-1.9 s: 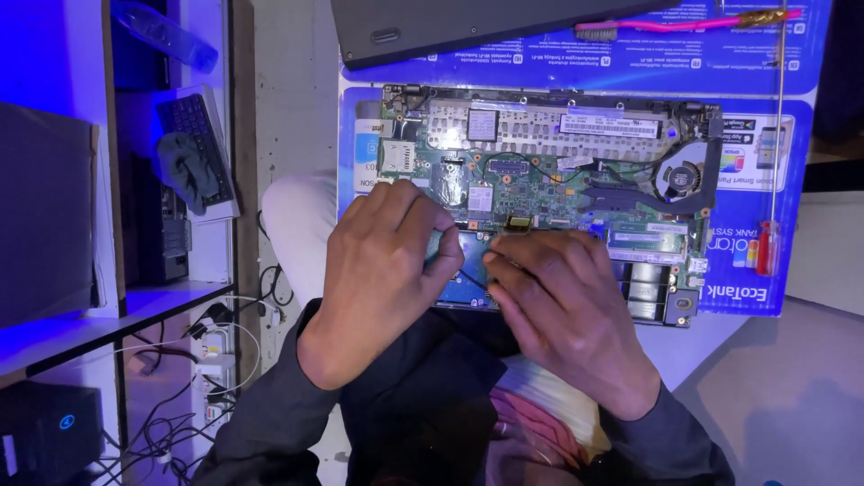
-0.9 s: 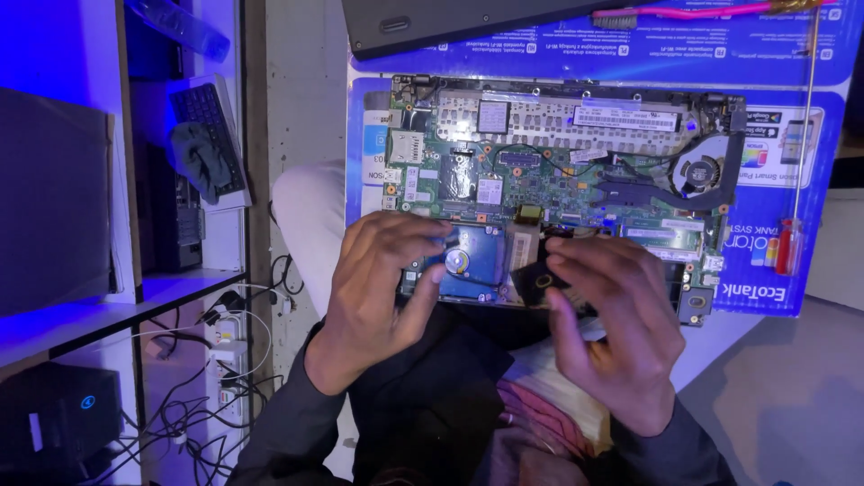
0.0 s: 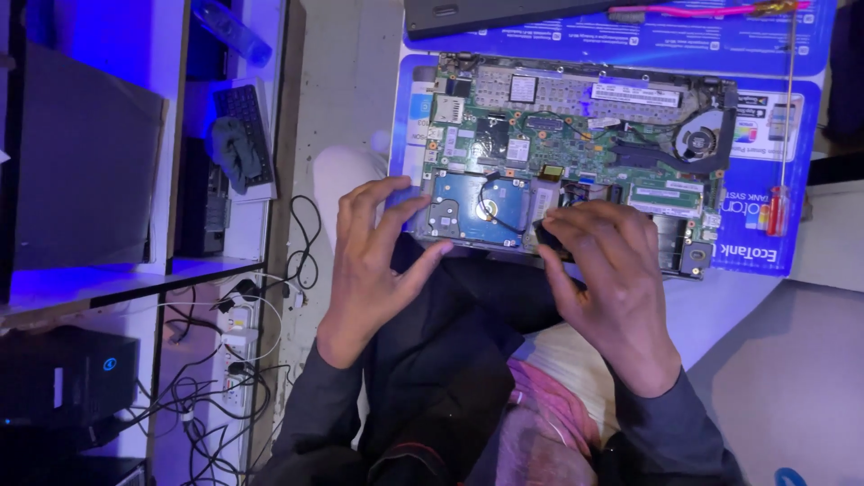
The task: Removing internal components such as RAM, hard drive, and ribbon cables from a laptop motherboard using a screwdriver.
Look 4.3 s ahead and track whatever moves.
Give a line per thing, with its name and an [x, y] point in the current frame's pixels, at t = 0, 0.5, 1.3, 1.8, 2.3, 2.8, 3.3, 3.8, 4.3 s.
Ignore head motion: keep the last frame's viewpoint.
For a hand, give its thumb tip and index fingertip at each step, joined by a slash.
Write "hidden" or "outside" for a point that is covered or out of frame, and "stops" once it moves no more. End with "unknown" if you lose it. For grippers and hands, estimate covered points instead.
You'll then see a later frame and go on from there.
left hand: [454, 243]/[431, 200] [456, 246]/[433, 200] [442, 235]/[427, 201] [536, 236]/[455, 173] [540, 218]/[460, 166] [528, 221]/[467, 175] [548, 212]/[479, 178] [537, 219]/[474, 202] [536, 224]/[474, 200]
right hand: [537, 242]/[546, 226] [517, 249]/[522, 224] [759, 186]/[800, 180] [751, 187]/[774, 183] [752, 188]/[779, 179] [770, 189]/[798, 178] [585, 237]/[575, 223] [573, 245]/[552, 223] [580, 240]/[555, 214]

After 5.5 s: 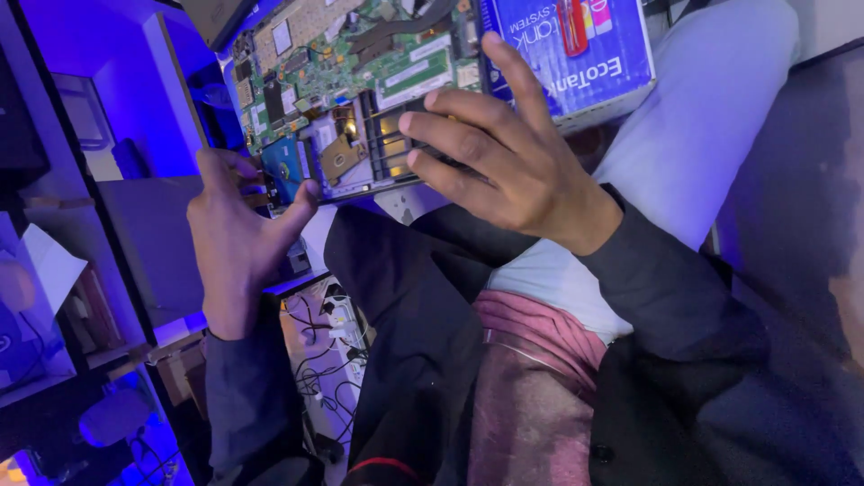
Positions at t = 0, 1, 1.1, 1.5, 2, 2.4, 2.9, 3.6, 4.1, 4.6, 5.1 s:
open laptop with exposed motherboard: [351, 84] [294, 89] [296, 94] [302, 85] [288, 103] [186, 146] [186, 146] [186, 146] [186, 146] [186, 146] [248, 129]
laptop hard drive: [279, 171] [220, 176] [216, 181] [214, 178] [208, 185] [213, 226] [291, 148] hidden hidden hidden hidden
left hand: [302, 183]/[241, 178] [187, 193]/[192, 137] [178, 197]/[171, 127] [174, 198]/[191, 130] [168, 202]/[197, 166] [154, 251]/[185, 180] [304, 279]/[275, 58] unknown
right hand: [411, 140]/[410, 154] [380, 152]/[363, 165] [392, 164]/[377, 167] [419, 159]/[411, 151] [420, 187]/[416, 154] [313, 273]/[263, 185] [346, 259]/[377, 60] [593, 112]/outside [647, 118]/[655, 64] [632, 138]/[642, 113] [472, 132]/[480, 114]

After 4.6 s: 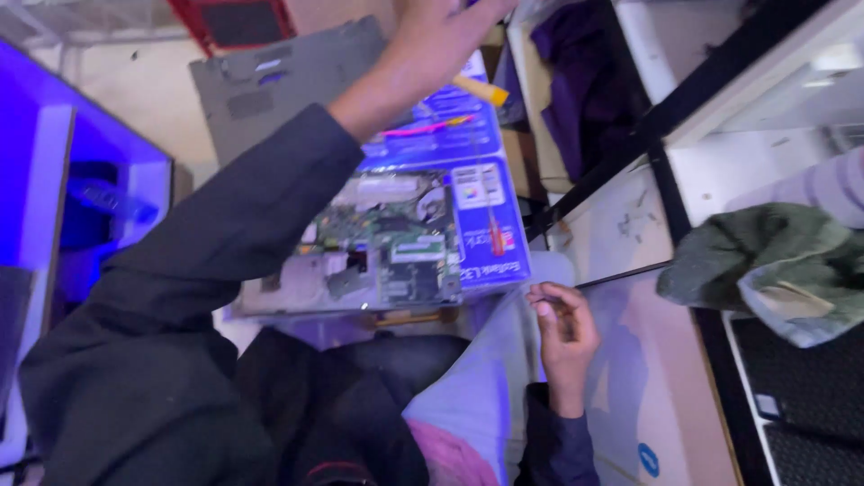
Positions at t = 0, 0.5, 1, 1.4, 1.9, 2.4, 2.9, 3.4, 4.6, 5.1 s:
open laptop with exposed motherboard: [354, 240] [335, 230] [361, 221] stops
small black speaker module with cable: [347, 282] [347, 282] [347, 282] [347, 282] [370, 264] [369, 271] stops
long red-handled screwdriver: [489, 203] [489, 203] [489, 203] [489, 203] [489, 203] [489, 203] [493, 189] [505, 199] [586, 208] [575, 160]
left hand: [458, 24]/[456, 23] [242, 297]/[233, 277] [260, 292]/[256, 292] [358, 298]/[330, 268] [378, 289]/[363, 256] [374, 286]/[368, 259] [367, 283]/[358, 260] [275, 283]/[274, 279] [295, 234]/[290, 224] [269, 223]/[281, 208]
right hand: [551, 296]/[554, 285] [473, 273]/[480, 264] [476, 267]/[482, 257] [473, 267]/[482, 257] [499, 262]/[503, 259] [529, 225]/[535, 225] [505, 217]/[518, 219] [506, 220]/[526, 240] [634, 241]/[632, 233] unknown

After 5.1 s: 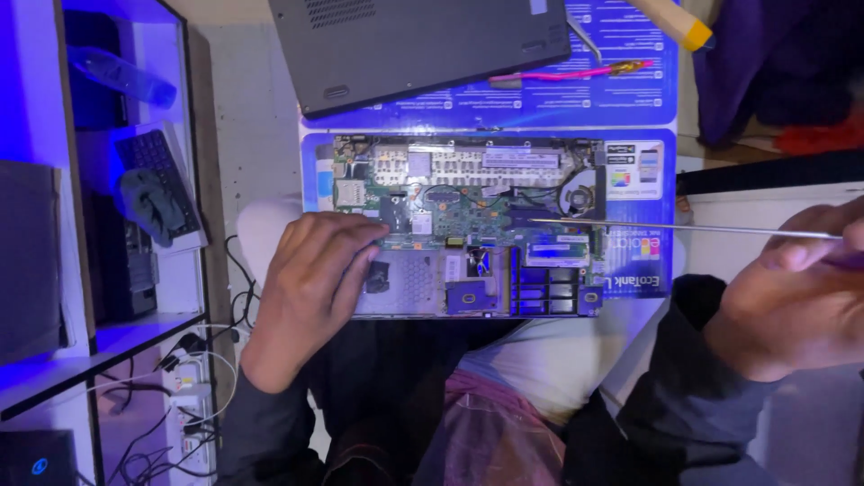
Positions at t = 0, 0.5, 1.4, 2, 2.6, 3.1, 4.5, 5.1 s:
long red-handled screwdriver: [769, 182] [756, 111] [573, 86] [514, 98] [482, 118] [477, 121] [493, 161] [487, 142]
left hand: [376, 248]/[390, 226] [378, 233]/[378, 213] [426, 251]/[407, 193] [442, 239]/[426, 184] [443, 243]/[426, 206] [442, 241]/[427, 205] [422, 235]/[399, 209] [436, 197]/[465, 201]

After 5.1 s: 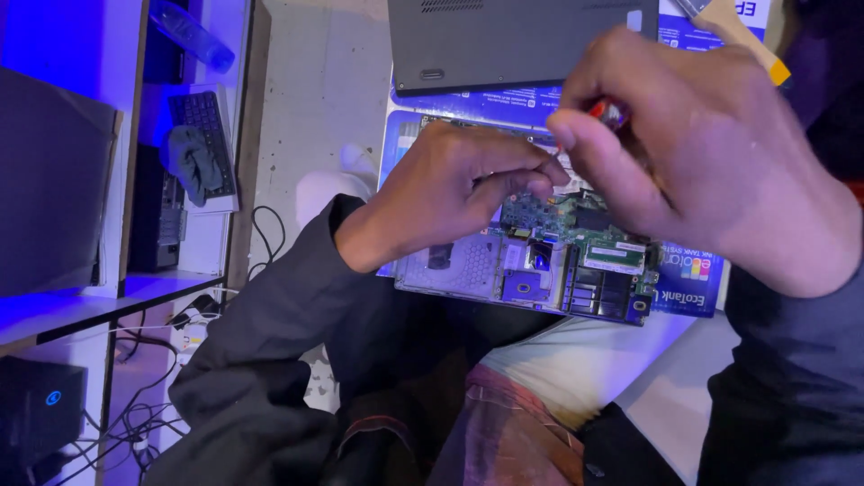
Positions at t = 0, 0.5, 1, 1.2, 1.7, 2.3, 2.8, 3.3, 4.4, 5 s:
long red-handled screwdriver: [594, 121] [591, 163] [584, 170] [569, 183] [602, 170] [634, 168] [597, 205] [626, 172] [587, 179] [617, 196]
left hand: [534, 167]/[565, 173] [572, 188]/[574, 185] [571, 207]/[557, 193] [568, 217]/[551, 203] [573, 211]/[534, 207] [564, 209]/[530, 202] [548, 207]/[552, 213] [563, 210]/[527, 196] [551, 209]/[568, 187] [526, 198]/[542, 174]
right hand: [568, 104]/[598, 102] [658, 156]/[608, 154] [583, 168]/[616, 153] [692, 196]/[599, 184] [608, 144]/[703, 170] [653, 158]/[666, 161] [615, 236]/[610, 180] [611, 151]/[648, 141] [602, 190]/[600, 157] [639, 191]/[654, 154]

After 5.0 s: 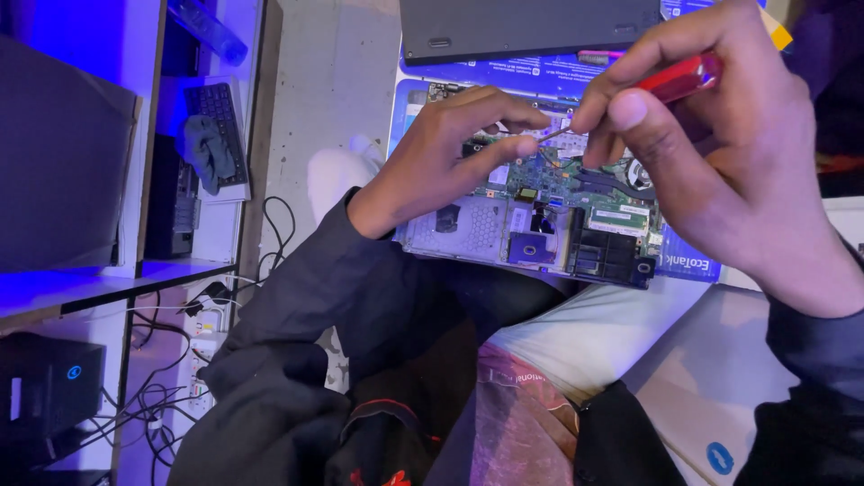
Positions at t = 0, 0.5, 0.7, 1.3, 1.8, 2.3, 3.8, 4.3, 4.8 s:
long red-handled screwdriver: [603, 113] [688, 116] [695, 125] [727, 208] [718, 232] [752, 230] [505, 160] [509, 164] [515, 165]
left hand: [522, 144]/[538, 124] [491, 176]/[502, 156] [485, 167]/[494, 158] [497, 161]/[509, 151] [511, 195]/[528, 184] [471, 168]/[471, 147] [485, 176]/[479, 173] stops
right hand: [622, 100]/[637, 72] [782, 104]/[763, 64] [807, 109]/[787, 77] [863, 257]/[847, 236] [857, 286]/[833, 271] outside/[809, 263] [534, 164]/[497, 155] stops

